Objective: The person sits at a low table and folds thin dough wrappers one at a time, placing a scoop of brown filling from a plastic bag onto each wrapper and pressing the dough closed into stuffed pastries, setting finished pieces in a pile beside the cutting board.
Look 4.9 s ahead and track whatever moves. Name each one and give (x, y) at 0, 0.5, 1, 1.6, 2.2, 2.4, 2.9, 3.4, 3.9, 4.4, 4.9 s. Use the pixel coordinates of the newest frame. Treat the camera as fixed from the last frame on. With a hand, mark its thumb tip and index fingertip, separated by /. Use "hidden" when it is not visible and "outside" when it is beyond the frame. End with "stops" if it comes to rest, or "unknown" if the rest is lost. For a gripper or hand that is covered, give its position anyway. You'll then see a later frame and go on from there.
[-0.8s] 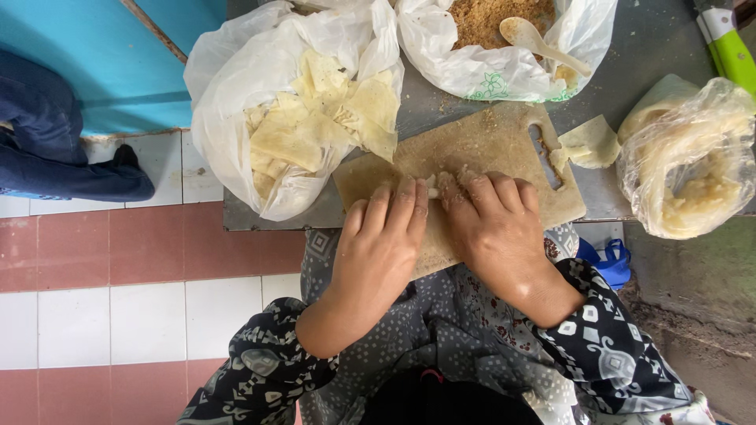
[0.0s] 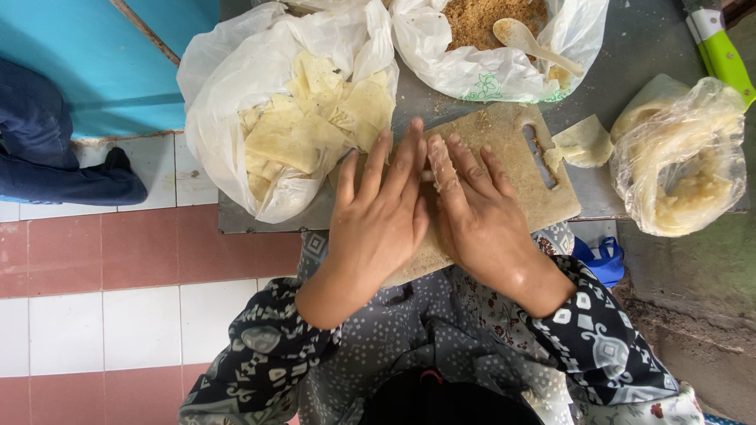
rolled stuffed pastry: (426, 176) (415, 130) hidden hidden hidden hidden hidden hidden hidden hidden hidden
thin pale dough wrapper: hidden hidden hidden (314, 72) (393, 134) (439, 136) (468, 160) (450, 171) stops
small pale dough wrapper: hidden hidden hidden hidden hidden hidden hidden (291, 71) (337, 89) (468, 134) (450, 212)
left hand: (424, 193)/(417, 135) (191, 100)/(86, 59) (123, 87)/(104, 78) (293, 94)/(298, 83) (420, 141)/(395, 99) (432, 153)/(425, 117) (439, 150)/(442, 135) (304, 81)/(293, 62) (312, 79)/(326, 78) (396, 136)/(403, 141) (437, 209)/(441, 198)
right hand: (436, 200)/(440, 141) (432, 124)/(427, 56) outside (342, 56)/(334, 55) (430, 111)/(428, 101) (476, 124)/(471, 109) (501, 145)/(511, 113) (442, 214)/(406, 161) (416, 119)/(408, 84) (479, 133)/(481, 124) (479, 229)/(481, 194)

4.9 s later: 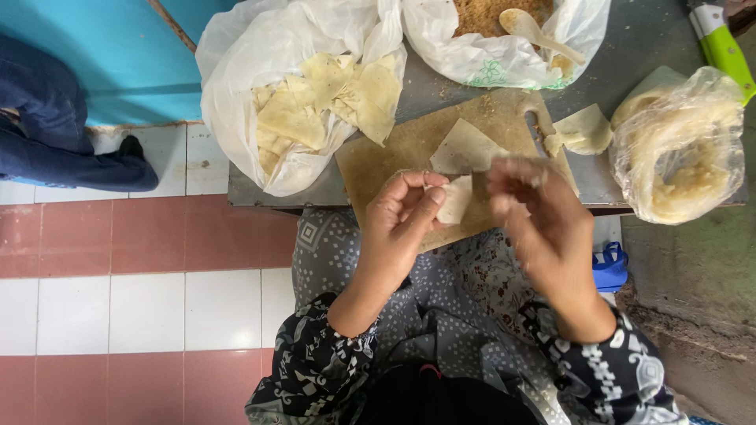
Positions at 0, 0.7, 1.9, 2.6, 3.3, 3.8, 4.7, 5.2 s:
thin pale dough wrapper: (465, 149) (468, 141) (455, 186) (443, 179) (442, 177) (443, 176) (442, 169) (442, 169)
small pale dough wrapper: (452, 198) (467, 164) (466, 209) (453, 202) (447, 197) (450, 196) (445, 187) (445, 187)
left hand: (439, 194)/(444, 184) (445, 159)/(435, 144) (427, 192)/(415, 192) (418, 187)/(409, 160) (421, 186)/(406, 185) (421, 186)/(410, 182) stops
right hand: (480, 213)/(483, 179) (486, 154)/(500, 142) (695, 191)/(651, 175) (530, 183)/(504, 173) (483, 189)/(459, 161) (530, 158)/(506, 139) (593, 41)/(612, 15) (528, 155)/(588, 130)

